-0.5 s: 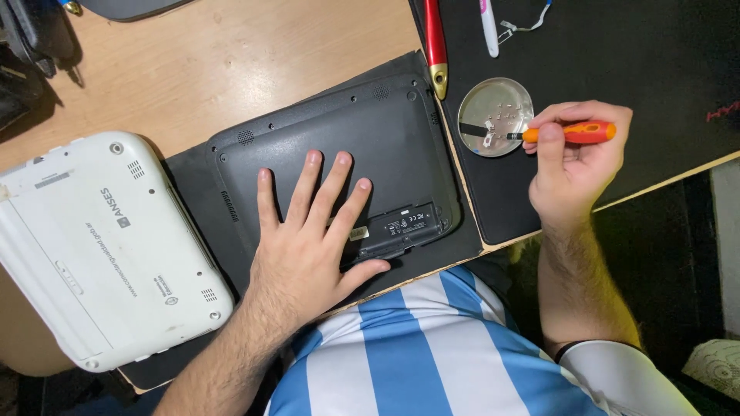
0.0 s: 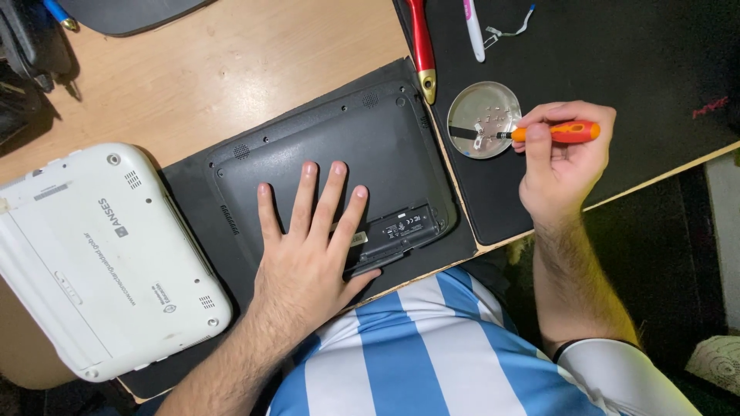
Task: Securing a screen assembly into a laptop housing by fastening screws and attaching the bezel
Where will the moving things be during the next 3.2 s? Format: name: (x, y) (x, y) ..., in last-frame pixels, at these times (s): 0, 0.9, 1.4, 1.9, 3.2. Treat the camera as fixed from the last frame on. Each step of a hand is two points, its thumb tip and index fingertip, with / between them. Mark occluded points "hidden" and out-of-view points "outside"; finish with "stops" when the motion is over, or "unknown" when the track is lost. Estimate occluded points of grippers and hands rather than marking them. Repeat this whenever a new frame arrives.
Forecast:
orange and red screwdriver: (553, 133) (567, 128) (569, 124) (539, 165) (450, 223)
tiny silver screw: hidden hidden hidden (464, 179) (387, 237)
left hand: (377, 274)/(362, 188) (389, 275)/(361, 188) (390, 274)/(361, 188) (387, 258)/(359, 194) (386, 234)/(376, 238)
right hand: (535, 118)/(553, 113) (553, 115)/(568, 112) (556, 106)/(580, 109) (525, 162)/(555, 140) (428, 229)/(457, 203)

